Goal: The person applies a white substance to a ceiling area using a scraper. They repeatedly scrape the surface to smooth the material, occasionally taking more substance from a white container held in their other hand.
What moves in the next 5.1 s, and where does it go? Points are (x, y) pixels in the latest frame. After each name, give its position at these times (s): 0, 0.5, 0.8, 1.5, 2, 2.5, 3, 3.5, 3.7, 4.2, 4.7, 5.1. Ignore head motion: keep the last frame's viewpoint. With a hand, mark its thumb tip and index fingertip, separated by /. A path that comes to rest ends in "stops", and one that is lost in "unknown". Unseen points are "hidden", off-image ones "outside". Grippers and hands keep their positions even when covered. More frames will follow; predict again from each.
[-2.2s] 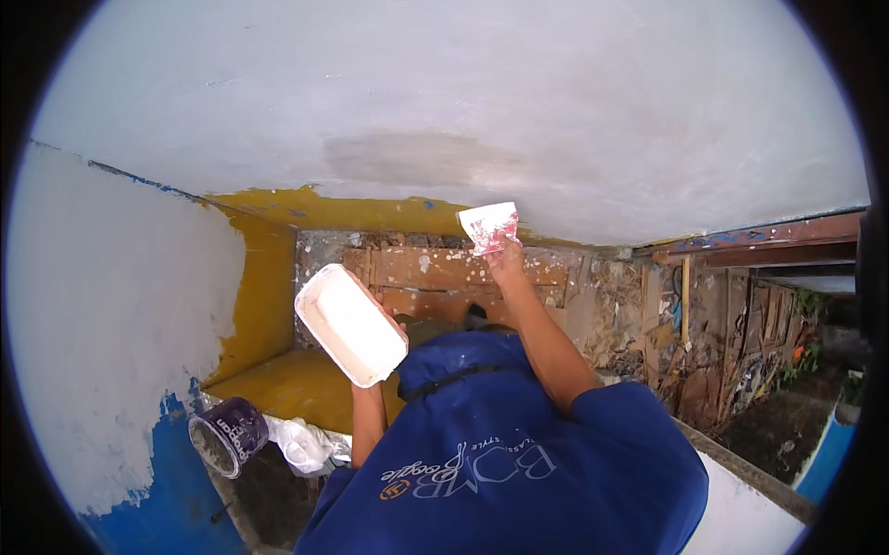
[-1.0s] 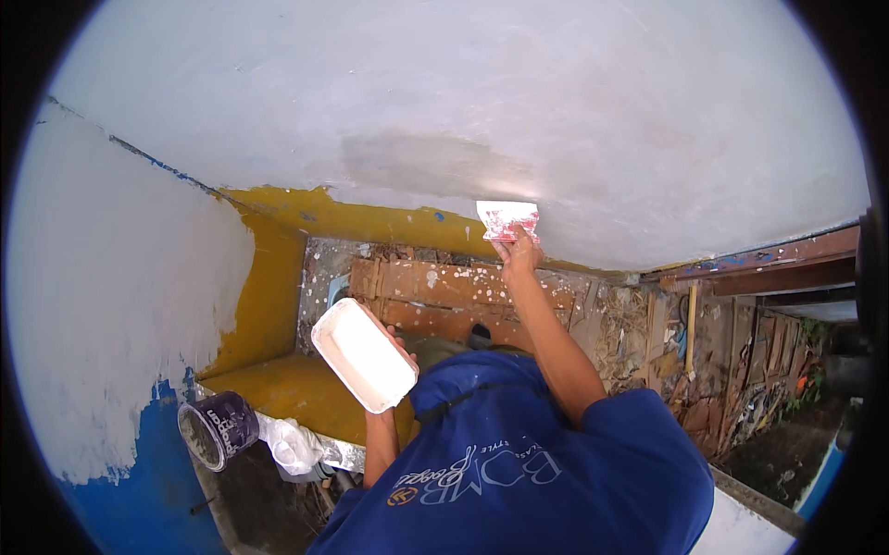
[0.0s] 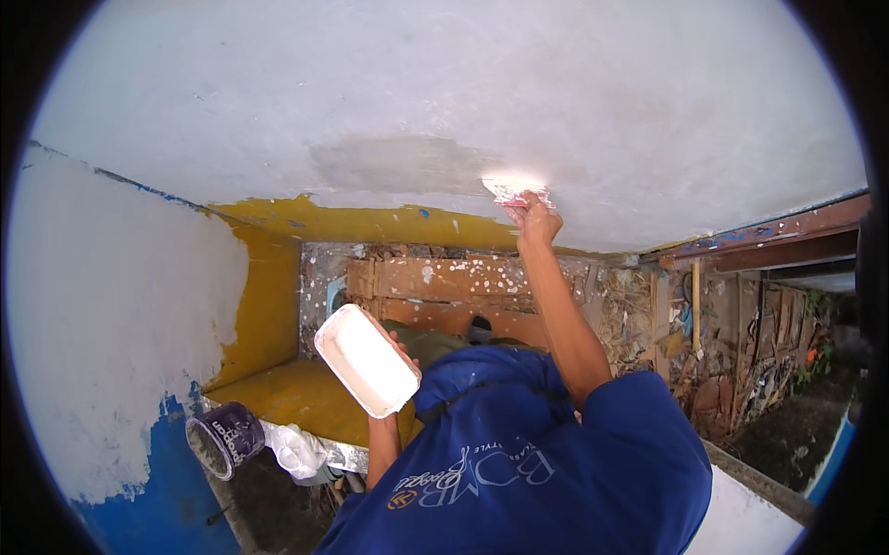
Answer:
red scraper coated in white putty: (518, 191) (512, 210) (517, 189) (541, 207) (499, 210) (514, 202) (518, 171) (471, 205) (475, 190) (526, 213) (531, 181) (497, 182)
right hand: (527, 200)/(526, 201) (518, 217)/(519, 216) (525, 201)/(527, 202) (542, 220)/(543, 216) (505, 214)/(505, 212) (521, 213)/(523, 209) (524, 186)/(523, 181) (474, 210)/(474, 207) (484, 201)/(483, 197) (531, 222)/(532, 217) (537, 200)/(538, 197) (518, 189)/(515, 185)

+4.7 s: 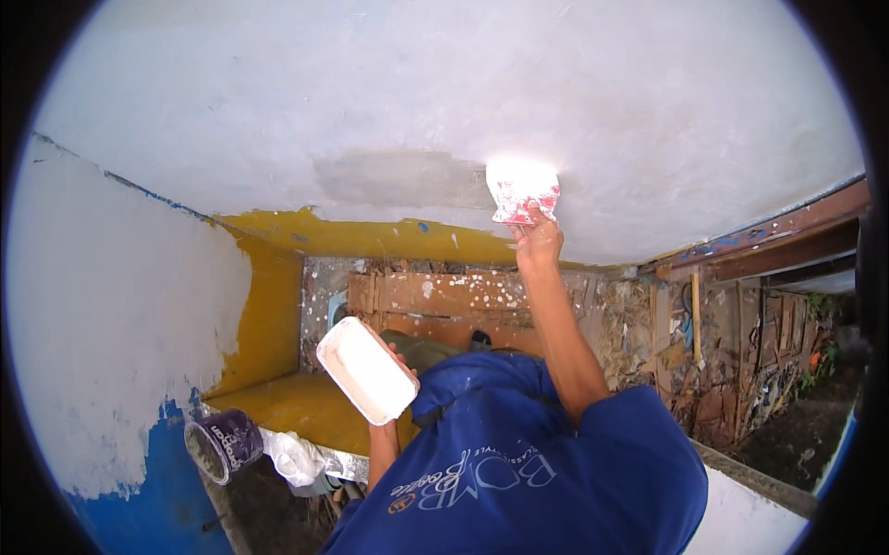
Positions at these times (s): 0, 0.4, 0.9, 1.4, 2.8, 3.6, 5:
red scraper coated in white putty: (524, 191) (491, 193) (486, 231) (515, 181) (534, 202) (513, 234) (516, 217)
left hand: (353, 368)/(384, 345) (351, 371)/(372, 344) (345, 383)/(382, 344) (348, 367)/(374, 337) (361, 352)/(383, 328) (358, 365)/(381, 340) (358, 364)/(383, 339)
right hand: (530, 209)/(530, 206) (511, 199)/(508, 195) (495, 234)/(494, 226) (533, 199)/(530, 193) (541, 217)/(543, 213) (520, 236)/(520, 234) (523, 230)/(523, 224)

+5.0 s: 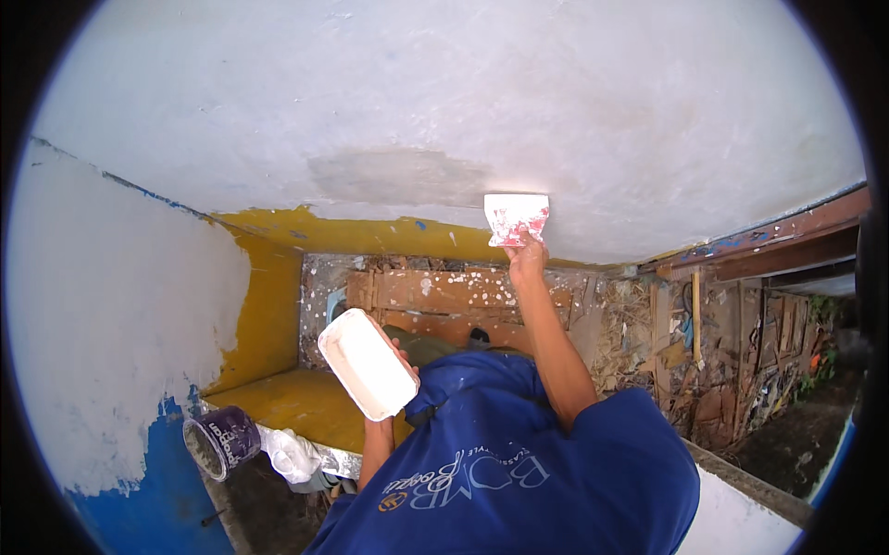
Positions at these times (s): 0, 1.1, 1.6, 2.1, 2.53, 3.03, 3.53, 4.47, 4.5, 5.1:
red scraper coated in white putty: (517, 218) (454, 222) (442, 178) (433, 198) (429, 215) (476, 213) (454, 210) (393, 323) (395, 323) (415, 311)
white rectangular plastic container: (368, 364) (359, 383) (355, 374) (352, 381) (357, 372) (359, 374) (359, 374) (407, 322) (407, 322) (418, 321)
left hand: (353, 363)/(379, 339) (344, 380)/(366, 356) (337, 371)/(361, 346) (340, 377)/(358, 353) (346, 367)/(363, 344) (350, 371)/(369, 350) (341, 374)/(367, 348) (369, 331)/(389, 305) (369, 330)/(389, 304) (380, 326)/(402, 300)
right hand: (523, 231)/(523, 225) (456, 230)/(456, 226) (449, 197)/(450, 191) (444, 202)/(445, 198) (439, 224)/(437, 218) (485, 222)/(486, 216) (457, 224)/(459, 216) (414, 336)/(415, 324) (414, 335)/(415, 324) (424, 323)/(429, 315)

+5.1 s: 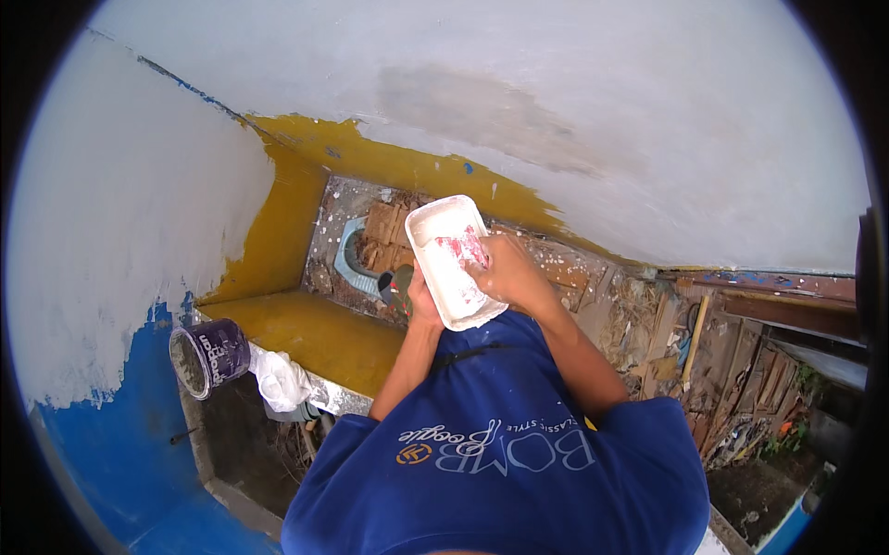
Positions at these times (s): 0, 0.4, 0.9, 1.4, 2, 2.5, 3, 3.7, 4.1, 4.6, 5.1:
red scraper coated in white putty: (460, 251) (476, 258) (513, 205) (531, 137) (532, 166) (529, 131) (549, 129) (543, 105) (501, 178) (506, 170) (516, 139)
white rectangular plastic container: (456, 264) (472, 261) (439, 269) (404, 272) (400, 275) (405, 281) (389, 287) (390, 287) (386, 293) stops
left hand: (415, 260)/(442, 238) (433, 253)/(466, 235) (401, 267)/(425, 243) (373, 275)/(397, 248) (367, 278)/(389, 251) (372, 284)/(394, 257) (358, 289)/(382, 263) (359, 292)/(381, 265) (355, 298)/(377, 270) (351, 305)/(374, 277) (351, 304)/(375, 277)
right hand: (467, 266)/(473, 258) (488, 260)/(486, 257) (537, 213)/(525, 201) (543, 143)/(538, 142) (535, 170)/(536, 171) (528, 142)/(526, 140) (558, 145)/(555, 139) (554, 126)/(549, 121) (505, 180)/(507, 177) (517, 173)/(515, 168) (524, 151)/(522, 147)

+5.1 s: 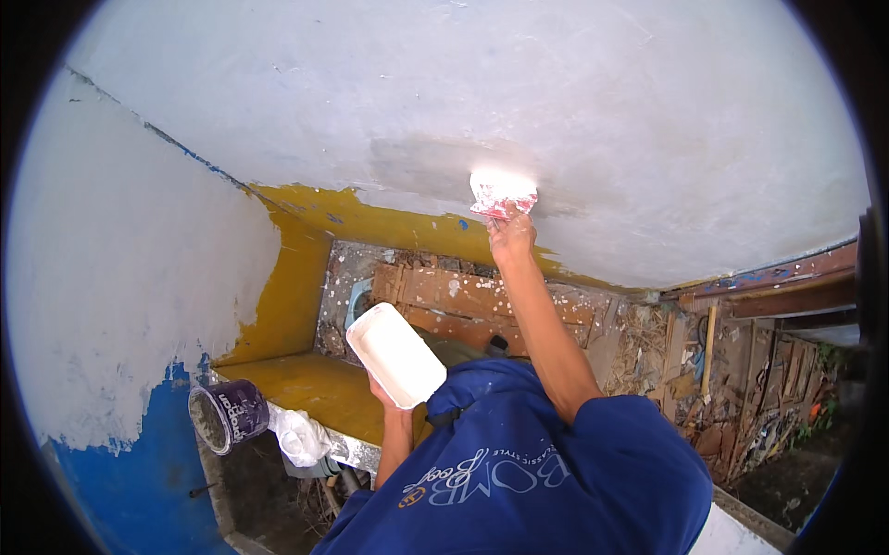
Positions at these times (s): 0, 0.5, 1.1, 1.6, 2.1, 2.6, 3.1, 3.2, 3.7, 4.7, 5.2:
red scraper coated in white putty: (503, 193) (551, 211) (559, 227) (593, 201) (593, 182) (563, 210) (574, 229) (587, 200) (546, 231) (590, 219) (567, 231)
white rectangular plastic container: (396, 355) (399, 349) (405, 342) (413, 338) (408, 341) stops
left hand: (365, 362)/(385, 335) (369, 355)/(390, 329) (377, 347)/(397, 323) (384, 342)/(402, 318) (381, 346)/(400, 324) (382, 345)/(402, 321) (385, 345)/(405, 321) (383, 346)/(403, 322) (378, 347)/(401, 325) unknown
right hand: (511, 203)/(509, 199) (568, 212)/(568, 209) (566, 234)/(566, 230) (602, 214)/(598, 207) (612, 194)/(608, 187) (567, 215)/(567, 216) (591, 229)/(589, 224) (606, 210)/(603, 205) (560, 241)/(557, 236) (595, 227)/(591, 224) (583, 226)/(578, 224)

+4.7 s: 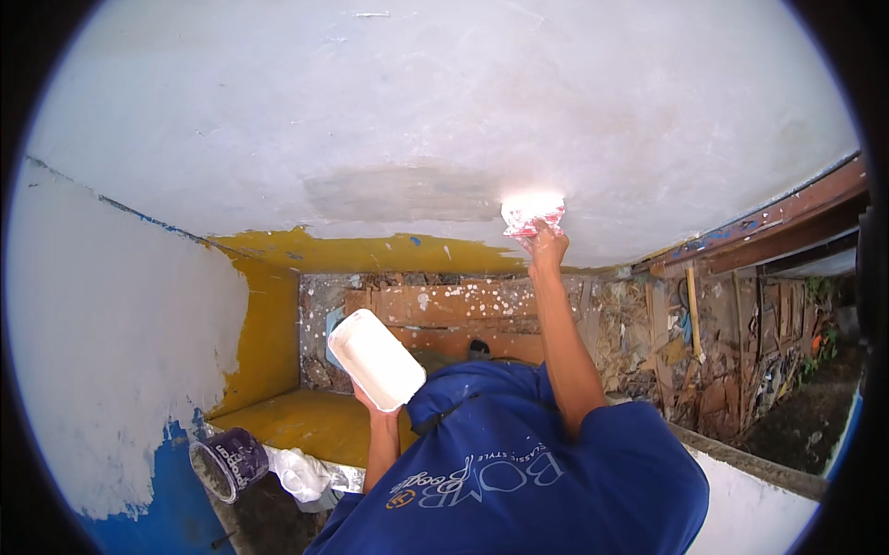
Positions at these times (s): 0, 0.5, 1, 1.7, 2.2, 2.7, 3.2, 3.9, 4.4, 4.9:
red scraper coated in white putty: (532, 214) (511, 230) (528, 241) (549, 216) (560, 191) (518, 213) (518, 244) (511, 237) (538, 226) (518, 219)
right hand: (538, 221)/(534, 219) (526, 223)/(521, 221) (541, 243)/(537, 240) (555, 227)/(553, 221) (581, 204)/(576, 197) (531, 223)/(528, 218) (536, 242)/(534, 238) (516, 243)/(515, 240) (547, 236)/(546, 231) (537, 222)/(534, 218)

